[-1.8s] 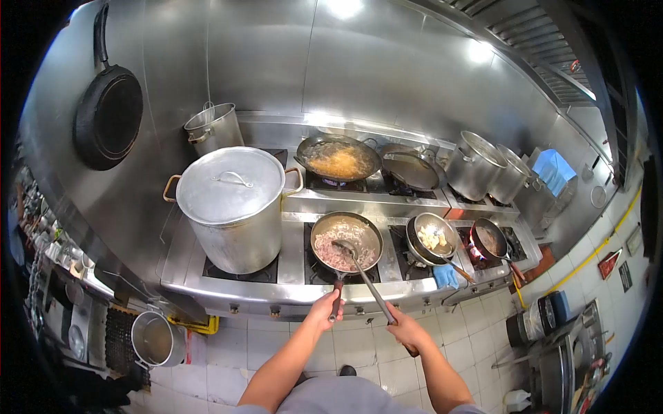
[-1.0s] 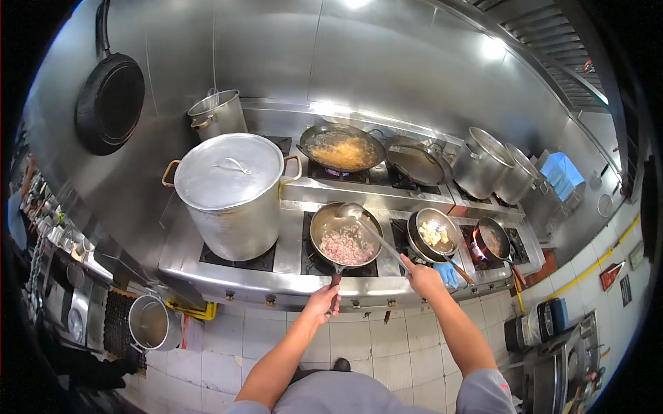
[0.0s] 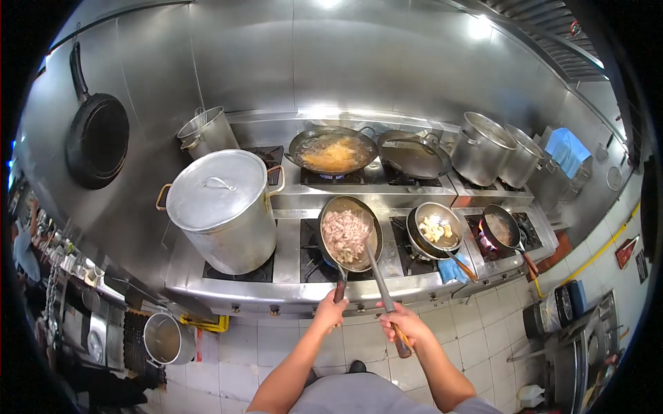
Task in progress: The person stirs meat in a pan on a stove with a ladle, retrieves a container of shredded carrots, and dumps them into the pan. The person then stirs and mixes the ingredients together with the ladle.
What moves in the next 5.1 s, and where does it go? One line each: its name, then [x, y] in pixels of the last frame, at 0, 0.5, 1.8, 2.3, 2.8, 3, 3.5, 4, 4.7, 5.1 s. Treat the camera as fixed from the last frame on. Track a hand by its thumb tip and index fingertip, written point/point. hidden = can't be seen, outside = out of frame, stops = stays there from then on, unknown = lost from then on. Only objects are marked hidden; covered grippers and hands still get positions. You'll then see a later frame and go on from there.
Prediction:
long metal ladle with wooden handle: [381, 287] [373, 284] [372, 275] [367, 285] [375, 281] [389, 263] [371, 294] [372, 273] [366, 267] [362, 275]
left hand: [348, 299]/[344, 291] [335, 294]/[334, 294] [335, 292]/[334, 294] [336, 291]/[336, 292] [335, 291]/[334, 294] [341, 295]/[340, 297] [354, 303]/[344, 291] [339, 298]/[338, 297] [335, 295]/[335, 295] [334, 294]/[334, 295]
right hand: [383, 315]/[378, 304] [390, 321]/[391, 294] [383, 303]/[380, 277] [386, 323]/[385, 298] [402, 308]/[393, 283] [408, 292]/[406, 271] [379, 314]/[374, 313] [384, 317]/[392, 290] [377, 299]/[380, 279] [376, 305]/[379, 281]

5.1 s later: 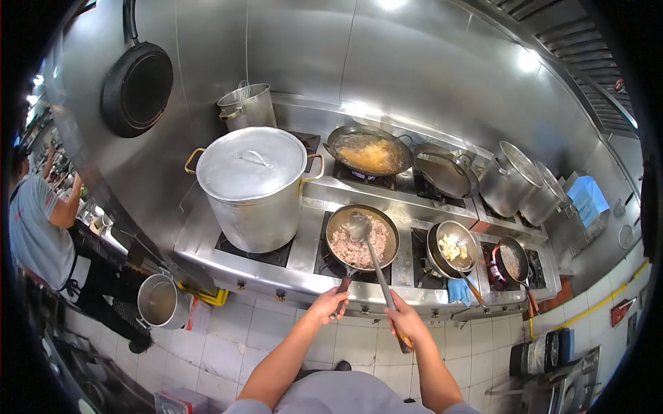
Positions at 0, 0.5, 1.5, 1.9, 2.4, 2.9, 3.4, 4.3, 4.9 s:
long metal ladle with wooden handle: [380, 277] [386, 278] [392, 278] [391, 294] [389, 292] [380, 294] [393, 277] [401, 285] [394, 286]
right hand: [387, 309]/[394, 287] [388, 307]/[393, 291] [395, 300]/[403, 277] [399, 328]/[402, 304] [390, 328]/[398, 306] [391, 333]/[397, 303] [399, 309]/[403, 285] [414, 314]/[414, 289] [403, 322]/[408, 297]

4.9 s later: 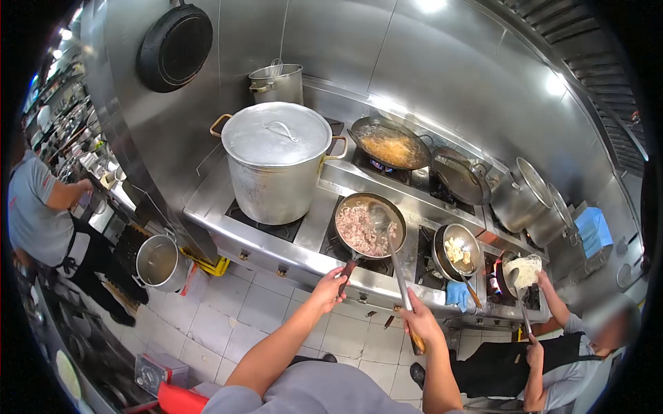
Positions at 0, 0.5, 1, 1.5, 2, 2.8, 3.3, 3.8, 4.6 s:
long metal ladle with wooden handle: [399, 274] [384, 271] [392, 273] [403, 260] [393, 262] [394, 291] [398, 277] [393, 290] [395, 284]
left hand: [346, 274]/[344, 266] [345, 275]/[344, 267] [343, 278]/[342, 269] [346, 277]/[345, 268] [347, 274]/[345, 266] [361, 281]/[361, 284] [350, 277]/[350, 280] stops
right hand: [402, 310]/[410, 287] [388, 305]/[393, 285] [395, 306]/[403, 281] [403, 291]/[411, 266] [393, 283]/[398, 260] [394, 313]/[393, 307] [395, 317]/[408, 291] [401, 329]/[405, 306] [405, 316]/[408, 292]

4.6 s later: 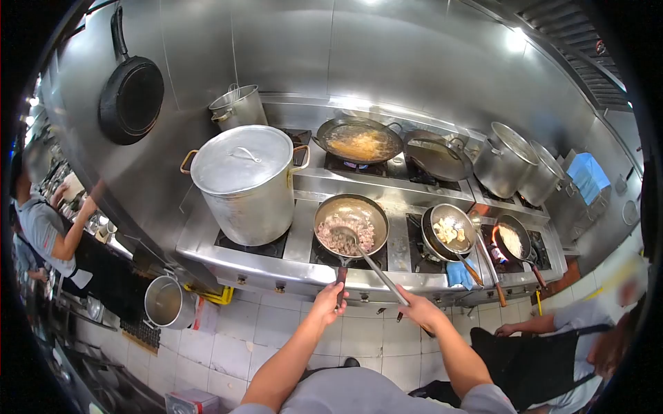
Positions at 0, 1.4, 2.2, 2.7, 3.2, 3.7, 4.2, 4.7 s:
long metal ladle with wooden handle: [385, 278] [373, 280] [394, 270] [386, 289] [383, 270] [382, 261] [400, 262] [381, 277]
right hand: [402, 309]/[401, 284] [390, 314]/[391, 286] [426, 291]/[408, 271] [391, 322]/[390, 316] [385, 307]/[384, 295] [384, 289]/[392, 267] [421, 294]/[417, 271] [400, 312]/[401, 293]

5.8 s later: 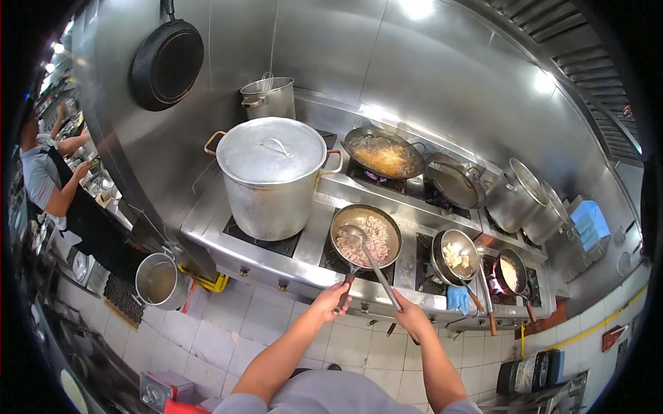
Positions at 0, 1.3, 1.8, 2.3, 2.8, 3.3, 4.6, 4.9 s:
frying pan with chopped meat: [366, 238] [365, 237] [371, 239] [376, 238] [370, 238] [367, 238] [382, 247] [388, 233]
long metal ladle with wooden handle: [380, 276] [379, 296] [413, 293] [420, 273] [407, 279] [402, 293] [424, 287] [427, 286]
left hand: [347, 282]/[350, 283] [339, 282]/[342, 285] [346, 284]/[350, 283] [344, 281]/[348, 280] [349, 283]/[352, 281] [348, 283]/[350, 284] [361, 311]/[361, 307] [377, 288]/[377, 288]
right hand: [397, 311]/[396, 287] [393, 329]/[398, 312] [422, 320]/[425, 298] [437, 301]/[435, 279] [405, 311]/[415, 290] [423, 330]/[425, 305] [439, 318]/[439, 294] [443, 314]/[441, 290]

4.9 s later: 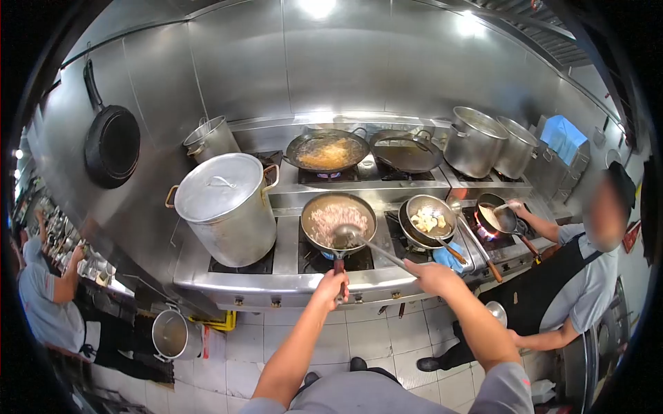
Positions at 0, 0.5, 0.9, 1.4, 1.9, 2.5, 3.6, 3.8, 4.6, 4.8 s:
frying pan with chopped meat: [338, 223] [330, 233] [329, 231] [327, 232] stops
long metal ladle with wooden handle: [392, 259] [390, 263] [371, 272] [369, 274] [360, 277] [366, 263] [356, 263] [367, 265] [342, 279] [348, 278]
left hand: [346, 276]/[347, 276] [337, 283]/[336, 286] [328, 276]/[333, 280] [329, 276]/[334, 279] [326, 281]/[330, 283] [327, 286]/[328, 283] [325, 286]/[327, 285] [321, 291]/[323, 286] stops
right hand: [417, 280]/[408, 258] [408, 290]/[410, 271] [398, 293]/[390, 272] [382, 310]/[384, 297] [379, 305]/[379, 282] [378, 294]/[380, 271] [369, 293]/[372, 271] [378, 293]/[380, 269] [356, 315]/[359, 286] [359, 313]/[365, 288]

